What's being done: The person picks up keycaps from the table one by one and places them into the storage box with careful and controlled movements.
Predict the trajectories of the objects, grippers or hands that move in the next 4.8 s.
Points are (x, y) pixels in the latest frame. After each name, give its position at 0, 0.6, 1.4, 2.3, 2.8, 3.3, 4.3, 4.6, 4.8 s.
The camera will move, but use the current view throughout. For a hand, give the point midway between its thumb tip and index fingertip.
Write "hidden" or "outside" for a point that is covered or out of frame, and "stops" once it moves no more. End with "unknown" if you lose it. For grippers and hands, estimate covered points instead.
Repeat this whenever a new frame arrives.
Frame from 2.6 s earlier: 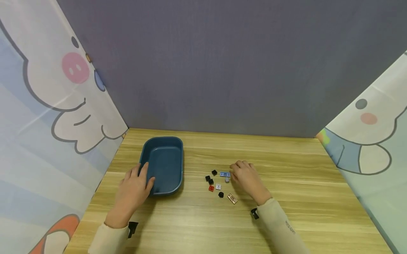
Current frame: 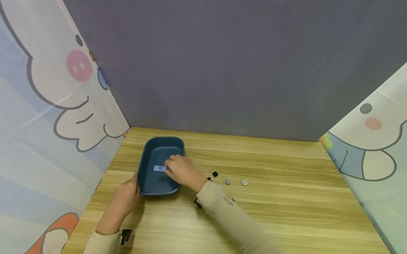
long blue keycap: (160, 168) (152, 178) (155, 186) stops
black keycap: (215, 174) (215, 174) (215, 174) (215, 174) (215, 174) (215, 173) (214, 171) (208, 166) (199, 163)
right hand: (162, 172) (154, 183) (164, 179) (207, 171) (216, 177) (216, 181) (216, 176) (208, 172) (200, 168)

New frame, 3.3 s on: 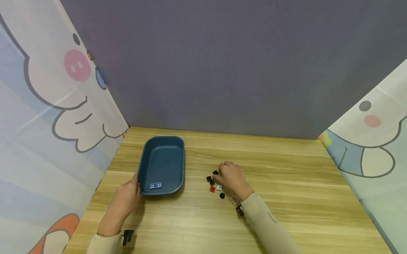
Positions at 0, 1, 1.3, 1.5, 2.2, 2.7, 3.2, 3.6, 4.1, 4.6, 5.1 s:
black keycap: (216, 172) (215, 170) (209, 165) (200, 162) (177, 167) (164, 170) (157, 181) stops
right hand: (217, 180) (216, 176) (209, 171) (200, 168) (177, 171) (163, 174) (153, 176) (156, 174) (180, 172) (208, 173) (223, 185)

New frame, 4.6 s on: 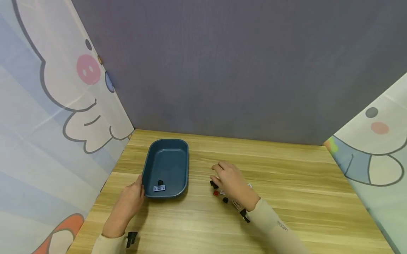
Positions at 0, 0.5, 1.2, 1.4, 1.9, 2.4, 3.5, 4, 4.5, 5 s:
white square keycap: (222, 193) (222, 193) (222, 192) (222, 192) (222, 192) (217, 183) (161, 166) (159, 177) stops
right hand: (211, 176) (226, 189) (226, 197) (226, 197) (226, 197) (220, 188) (160, 170) (157, 173) (171, 178) (194, 181)

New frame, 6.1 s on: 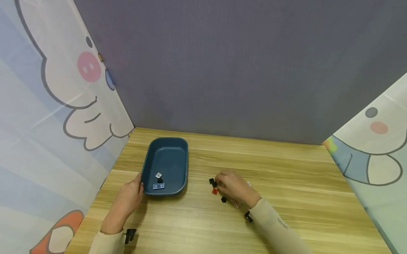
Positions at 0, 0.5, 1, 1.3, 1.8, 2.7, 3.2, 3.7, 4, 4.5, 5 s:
black keycap: (215, 185) (215, 184) (212, 178) (202, 168) (179, 161) (169, 188) stops
right hand: (216, 188) (215, 188) (213, 182) (202, 171) (177, 165) (163, 171) (177, 172) (197, 173) (207, 176) (213, 182) (212, 184)

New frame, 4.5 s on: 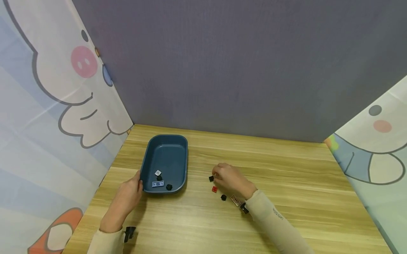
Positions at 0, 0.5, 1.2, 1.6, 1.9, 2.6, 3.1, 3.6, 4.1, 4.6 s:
black keycap: (211, 179) (211, 178) (210, 177) (204, 171) (195, 165) (165, 163) (177, 181) stops
right hand: (213, 180) (212, 182) (210, 181) (204, 175) (194, 169) (164, 166) (164, 167) (174, 172) (203, 180) (230, 197)

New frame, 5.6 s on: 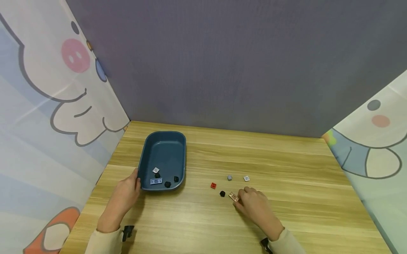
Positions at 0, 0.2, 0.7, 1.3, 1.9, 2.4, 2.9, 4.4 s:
long tan keycap: (233, 197) (233, 197) (226, 186) (196, 159) (160, 158) (164, 161) (168, 163) (168, 163)
right hand: (238, 207) (238, 206) (230, 193) (196, 164) (162, 164) (161, 164) (175, 165) (216, 191)

